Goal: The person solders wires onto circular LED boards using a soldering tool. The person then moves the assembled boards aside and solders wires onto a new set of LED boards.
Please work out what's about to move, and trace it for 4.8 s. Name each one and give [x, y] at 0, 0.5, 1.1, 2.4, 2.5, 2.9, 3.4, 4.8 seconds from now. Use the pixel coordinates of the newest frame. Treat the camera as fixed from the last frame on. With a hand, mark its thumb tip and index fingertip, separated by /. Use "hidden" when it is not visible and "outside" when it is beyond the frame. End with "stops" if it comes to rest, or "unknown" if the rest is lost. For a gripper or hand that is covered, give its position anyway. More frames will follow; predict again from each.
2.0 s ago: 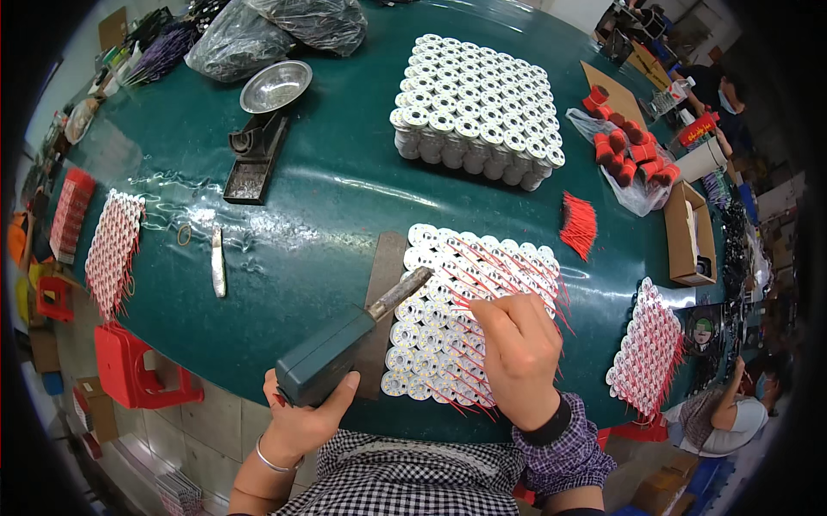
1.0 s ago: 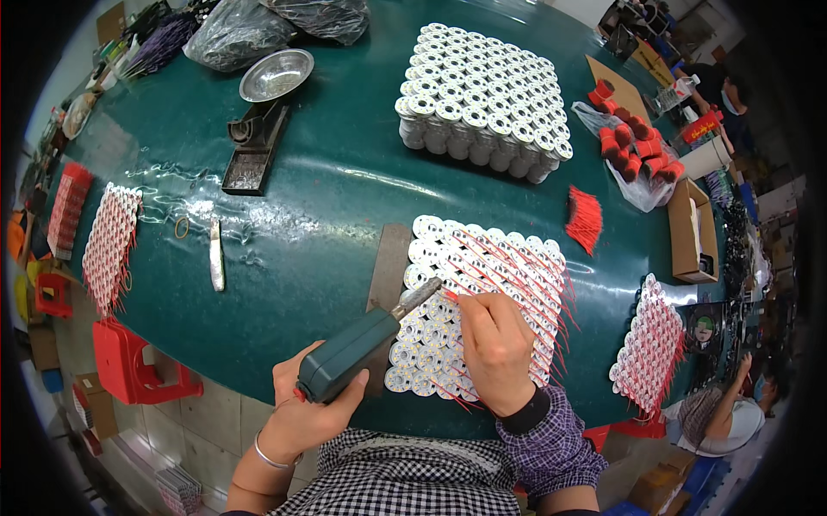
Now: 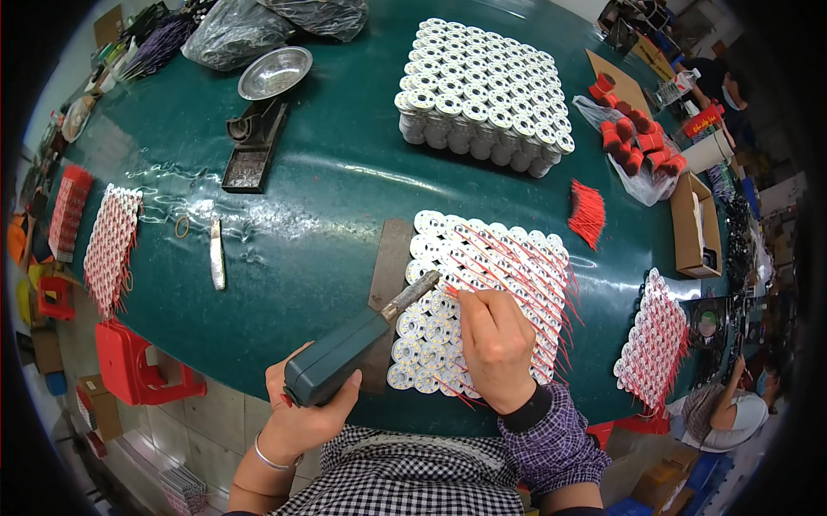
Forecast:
dark green soldering gun: [342, 350] [353, 343] [342, 348] [354, 362] [353, 363] [336, 368] [327, 367] [325, 379]
small bunch of red wires: [454, 293] [454, 295] [455, 294] [454, 307] [453, 307] [455, 308] [463, 315] [450, 327]
left hand: [358, 373]/[349, 363] [364, 372]/[356, 360] [359, 376]/[352, 362] [364, 389]/[357, 378] [364, 389]/[358, 376] [358, 395]/[349, 380] [352, 393]/[342, 377] [344, 403]/[337, 387]
right hand: [468, 309]/[466, 293] [469, 313]/[469, 296] [467, 310]/[468, 298] [472, 330]/[466, 310] [472, 330]/[466, 310] [470, 327]/[468, 311] [481, 335]/[477, 316] [470, 342]/[464, 326]

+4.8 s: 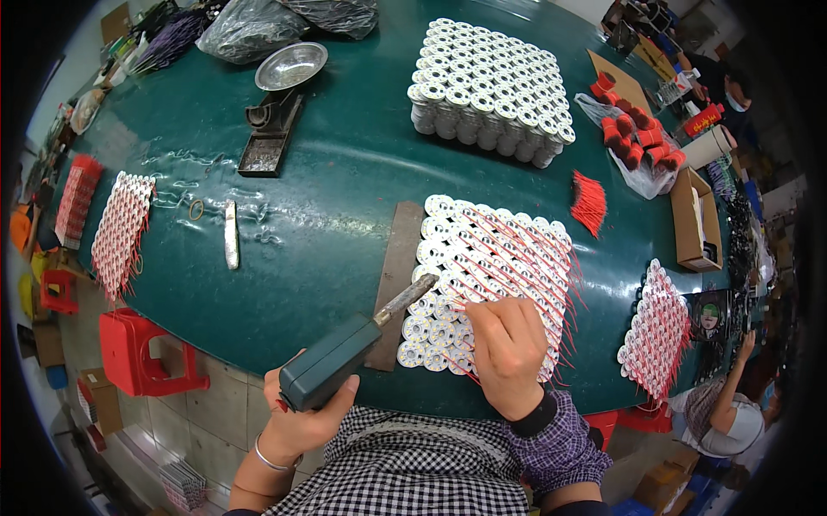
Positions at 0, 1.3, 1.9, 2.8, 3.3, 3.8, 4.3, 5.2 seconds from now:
dark green soldering gun: [336, 355] [360, 360] [330, 371] [347, 367] [327, 372] [331, 376] [352, 383] [337, 384]
small bunch of red wires: [460, 307] [458, 310] [459, 311] [450, 316] [450, 316] [456, 332] stops
left hand: [354, 380]/[348, 363] [367, 385]/[362, 372] [355, 393]/[346, 379] [360, 391]/[355, 376] [346, 396]/[340, 377] [350, 404]/[344, 383] [362, 407]/[357, 392] [362, 409]/[353, 394]
right hand: [479, 322]/[474, 305] [475, 329]/[470, 314] [475, 329]/[471, 315] [462, 330]/[462, 319] [462, 330]/[463, 321] [466, 348]/[466, 337] stops

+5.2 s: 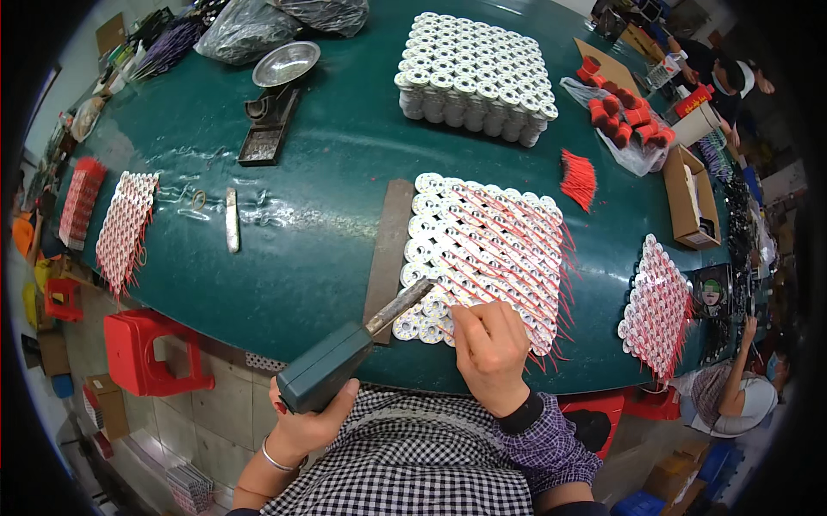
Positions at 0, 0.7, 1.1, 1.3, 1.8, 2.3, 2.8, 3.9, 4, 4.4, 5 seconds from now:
dark green soldering gun: [331, 361] [294, 331] [291, 335] [292, 337] [298, 332] [293, 333] [283, 332] [346, 378] [347, 379] [327, 390] [331, 395]
small bunch of red wires: hidden hidden hidden hidden [570, 191] [566, 201] [504, 269] [439, 319] [438, 319] [437, 319] [438, 333]
left hand: [356, 387]/[347, 371] [329, 352]/[309, 324] [328, 355]/[305, 327] [328, 353]/[313, 330] [333, 356]/[313, 328] [328, 354]/[305, 324] [313, 372]/[313, 344] [360, 401]/[354, 384] [359, 401]/[354, 387] [348, 407]/[345, 392] [351, 416]/[343, 400]
right hand: [460, 321]/[459, 310] [584, 191]/[583, 186] [575, 189]/[574, 187] [575, 190]/[576, 188] [581, 194]/[575, 189] [570, 229]/[569, 227] [518, 279]/[516, 269] [455, 329]/[450, 317] [455, 328]/[450, 317] [454, 329]/[451, 316] [456, 346]/[450, 330]

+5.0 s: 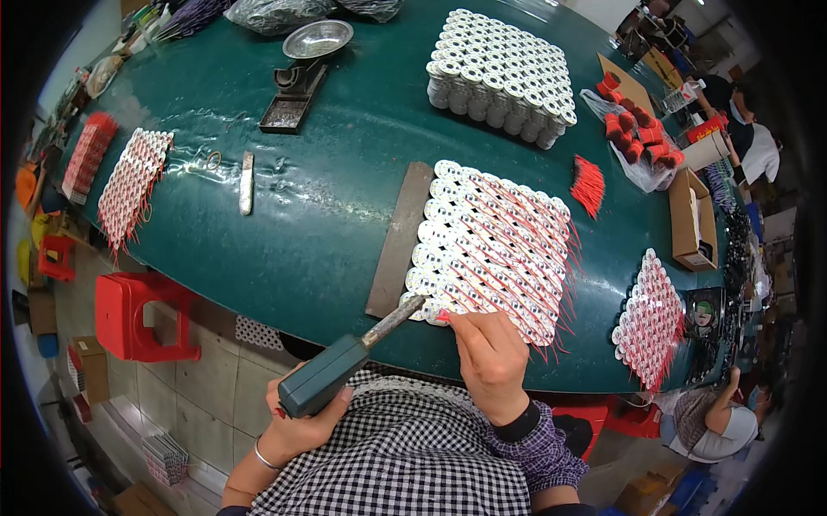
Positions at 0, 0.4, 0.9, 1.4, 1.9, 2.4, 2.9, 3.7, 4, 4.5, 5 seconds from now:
dark green soldering gun: [329, 369] [340, 375] [324, 384] [318, 375] [335, 372] [329, 367] [308, 371] [319, 374] [319, 373] [310, 375] [312, 369]
small bunch of red wires: [445, 316] [440, 323] [439, 323] [433, 318] [427, 314] [427, 313] [422, 317] [417, 317] [417, 316] [417, 315] [425, 298]
left hand: [348, 393]/[342, 375] [352, 398]/[347, 380] [343, 406]/[337, 387] [339, 399]/[331, 378] [346, 394]/[339, 377] [341, 389]/[334, 375] [328, 395]/[321, 378] [331, 396]/[325, 379] [333, 398]/[327, 379] [331, 404]/[324, 384] [335, 390]/[328, 374]
right hand: [460, 331]/[458, 314] [457, 335]/[454, 323] [460, 341]/[453, 322] [451, 330]/[446, 315] [444, 326]/[439, 311] [443, 323]/[440, 312] [440, 329]/[437, 314] [431, 328]/[428, 315] [432, 330]/[427, 313] [432, 326]/[429, 315] [439, 315]/[435, 299]

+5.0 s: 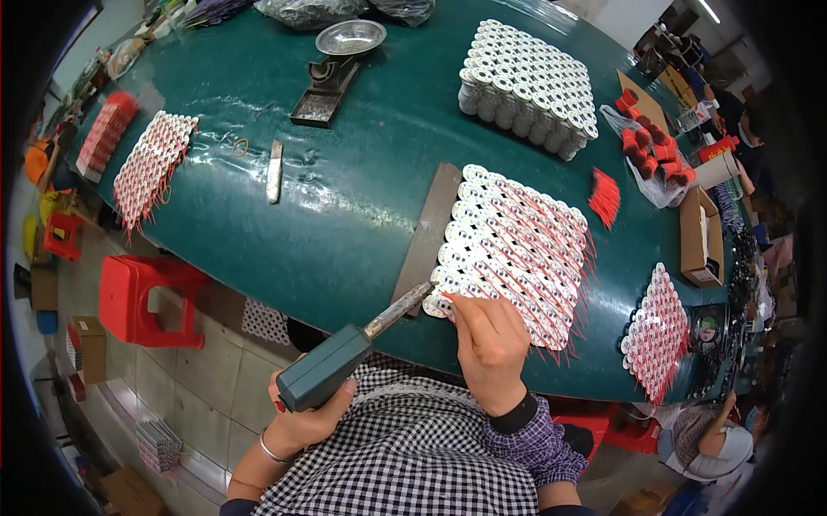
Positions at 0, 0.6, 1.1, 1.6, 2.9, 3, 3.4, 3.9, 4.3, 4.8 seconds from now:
dark green soldering gun: [329, 361] [345, 349] [342, 350] [349, 353] [348, 349] [350, 348] [350, 350] [354, 348] [332, 355] [340, 334]
small bunch of red wires: [448, 297] [445, 292] [445, 293] [445, 292] [454, 287] [456, 287] [457, 286] [455, 287] [456, 288] [460, 270]
left hand: [351, 384]/[346, 368] [359, 370]/[355, 352] [356, 372]/[353, 351] [358, 371]/[354, 354] [361, 368]/[357, 345] [362, 368]/[358, 347] [362, 369]/[359, 350] [364, 365]/[361, 350] [352, 375]/[348, 359] [358, 357]/[356, 334]
right hand: [460, 314]/[459, 297] [457, 308]/[458, 291] [458, 306]/[458, 295] [458, 307]/[457, 294] [469, 309]/[467, 287] [470, 311]/[468, 289] [470, 308]/[469, 289] [470, 308]/[468, 290] [468, 307]/[467, 290] [472, 286]/[472, 273]

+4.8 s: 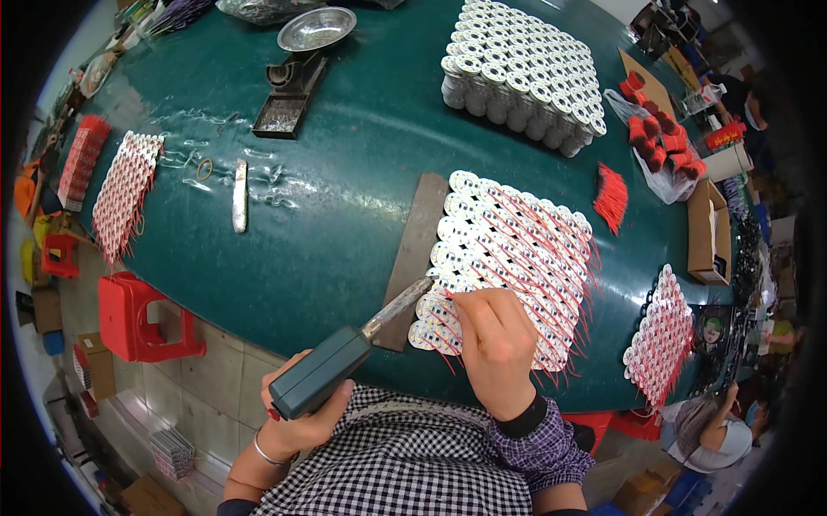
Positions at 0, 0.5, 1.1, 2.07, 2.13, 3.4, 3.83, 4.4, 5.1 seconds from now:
dark green soldering gun: [326, 366] [339, 365] [318, 371] [311, 363] [306, 362] [317, 349] [269, 345] [281, 314] [289, 314]
small bunch of red wires: [450, 294] [443, 292] [447, 295] [450, 289] [449, 288] [447, 266] hidden hidden hidden
left hand: [346, 388]/[342, 365] [351, 380]/[346, 365] [338, 385]/[333, 367] [343, 381]/[337, 360] [339, 380]/[332, 356] [341, 368]/[337, 351] [309, 366]/[289, 329] [322, 340]/[306, 305] [330, 344]/[319, 311]
right hand: [464, 311]/[462, 299] [458, 310]/[459, 298] [462, 307]/[462, 298] [467, 303]/[466, 291] [468, 304]/[466, 289] [461, 285]/[460, 272] [555, 258]/[559, 252] [593, 215]/[594, 211] [594, 210]/[593, 206]

